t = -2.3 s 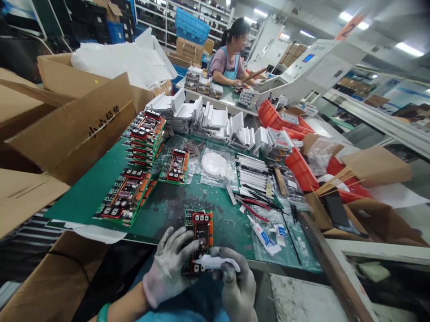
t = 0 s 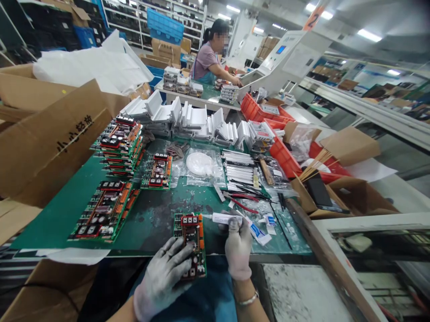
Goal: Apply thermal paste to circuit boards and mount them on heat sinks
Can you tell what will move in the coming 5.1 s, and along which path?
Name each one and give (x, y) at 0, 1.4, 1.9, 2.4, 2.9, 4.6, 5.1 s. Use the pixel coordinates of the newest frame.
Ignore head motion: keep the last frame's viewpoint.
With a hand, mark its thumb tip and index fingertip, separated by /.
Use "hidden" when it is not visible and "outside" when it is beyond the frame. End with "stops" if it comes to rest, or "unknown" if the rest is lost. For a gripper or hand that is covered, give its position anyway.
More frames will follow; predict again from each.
white thermal paste tube: (225, 219) (228, 234) (228, 240) (227, 243) (230, 249) (228, 226) (227, 225)
green and red circuit board: (190, 245) (191, 246) (191, 246) (191, 246) (191, 245) (99, 207) (99, 207)
green and red circuit board: (158, 170) (158, 170) (158, 170) (158, 170) (158, 170) (155, 173) (187, 217)
left hand: (190, 275)/(194, 261) (191, 275)/(195, 262) (193, 276)/(196, 262) (191, 276)/(195, 263) (190, 276)/(194, 263) (152, 192)/(161, 179) (186, 238)/(188, 230)
right hand: (233, 216)/(227, 212) (236, 229)/(230, 226) (237, 237)/(233, 231) (235, 243)/(231, 237) (239, 248)/(234, 243) (236, 224)/(233, 223) unknown

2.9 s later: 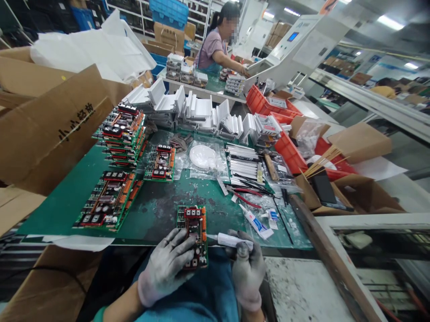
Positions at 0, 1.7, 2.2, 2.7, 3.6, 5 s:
white thermal paste tube: (232, 241) (230, 219) (230, 218) (229, 216) (221, 218) (214, 244)
green and red circuit board: (193, 236) (102, 194) stops
green and red circuit board: (161, 162) (157, 165) (189, 209) (196, 245) stops
left hand: (192, 266)/(196, 253) (155, 183)/(164, 171) (189, 229)/(191, 221) (201, 279)/(194, 241) (198, 268)/(194, 242) (200, 270)/(194, 239)
right hand: (241, 241)/(236, 235) (239, 217)/(235, 216) unknown

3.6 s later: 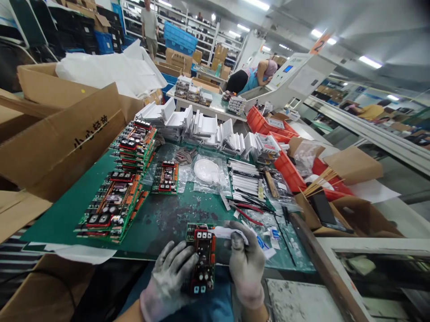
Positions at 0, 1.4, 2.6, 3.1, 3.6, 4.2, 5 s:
white thermal paste tube: (227, 233) (221, 260) (232, 319) (200, 314) (259, 287) (239, 233) (239, 238)
left hand: (202, 287)/(198, 258) (204, 289)/(199, 254) (201, 285)/(200, 254) (197, 278)/(200, 254) (208, 296)/(202, 259) (199, 290)/(203, 272) (201, 289)/(204, 273)
right hand: (234, 233)/(227, 226) (228, 268)/(220, 256) outside/(241, 321) outside (274, 293)/(269, 274) (251, 231)/(241, 228) (250, 239)/(241, 233)

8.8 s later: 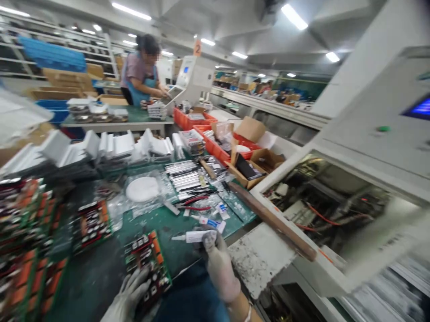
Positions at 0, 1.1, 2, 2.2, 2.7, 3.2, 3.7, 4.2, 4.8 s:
white thermal paste tube: (196, 237) (181, 251) (186, 259) (185, 264) (199, 255) (201, 256) (199, 251) (201, 248) (163, 254)
green and red circuit board: (148, 267) (144, 278) (144, 279) (143, 279) (145, 262) (147, 240) stops
green and red circuit board: (92, 224) (92, 224) (92, 224) (92, 224) (92, 224) (85, 241) (95, 253) (91, 244) outside
left hand: (151, 295)/(150, 284) (151, 307)/(145, 301) (154, 308)/(147, 299) (154, 307)/(147, 300) (154, 285)/(149, 275) (103, 255)/(97, 240) (100, 270)/(107, 256) (88, 276)/(101, 260) outside
right hand: (204, 234)/(200, 230) (189, 247)/(185, 242) (193, 254)/(188, 251) (193, 260)/(187, 256) (204, 252)/(204, 248) (205, 251)/(205, 246) (206, 247)/(201, 237) (210, 242)/(204, 237) (168, 247)/(168, 237)

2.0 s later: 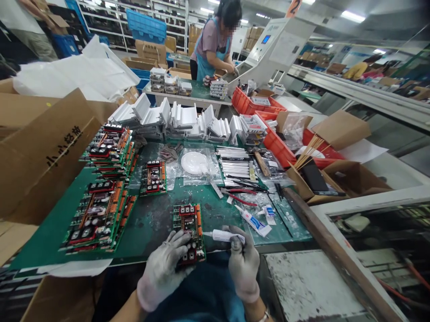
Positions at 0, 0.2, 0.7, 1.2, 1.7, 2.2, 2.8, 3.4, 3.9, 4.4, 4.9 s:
white thermal paste tube: (225, 236) (224, 240) (237, 239) (240, 241) (237, 235) (240, 233) (207, 222) (170, 229) (192, 229) (179, 252) (150, 255)
green and red circuit board: (189, 233) (188, 233) (191, 220) (193, 202) stops
green and red circuit board: (153, 178) (153, 178) (153, 178) (149, 183) (154, 194) (155, 187) (172, 258) (171, 257) (172, 256) (169, 257) (170, 253)
left hand: (192, 259)/(189, 250) (193, 258)/(189, 251) (193, 241)/(193, 233) (160, 199)/(158, 186) (156, 209)/(162, 201) (152, 210)/(161, 202) (181, 289)/(169, 258) (181, 282)/(169, 258) (183, 283)/(171, 257) (180, 285)/(169, 257) (176, 278)/(165, 255)
right hand: (234, 235)/(228, 230) (233, 241)/(226, 234) (245, 240)/(241, 234) (248, 239)/(244, 233) (249, 236)/(241, 223) (252, 233)/(243, 225) (216, 218)/(213, 209) (179, 226)/(172, 221) (198, 231)/(193, 223) (185, 263)/(174, 254) (146, 280)/(139, 276)

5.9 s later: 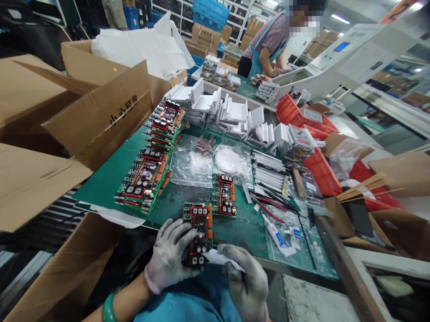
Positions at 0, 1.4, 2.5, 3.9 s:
white thermal paste tube: (219, 259) (250, 267) (233, 222) (234, 241)
left hand: (202, 263)/(196, 234) (202, 266)/(200, 243) (190, 264)/(196, 256) (191, 265)/(195, 258)
right hand: (232, 267)/(222, 254) (264, 278)/(256, 258) (244, 223)/(237, 216) (245, 244)/(237, 236)

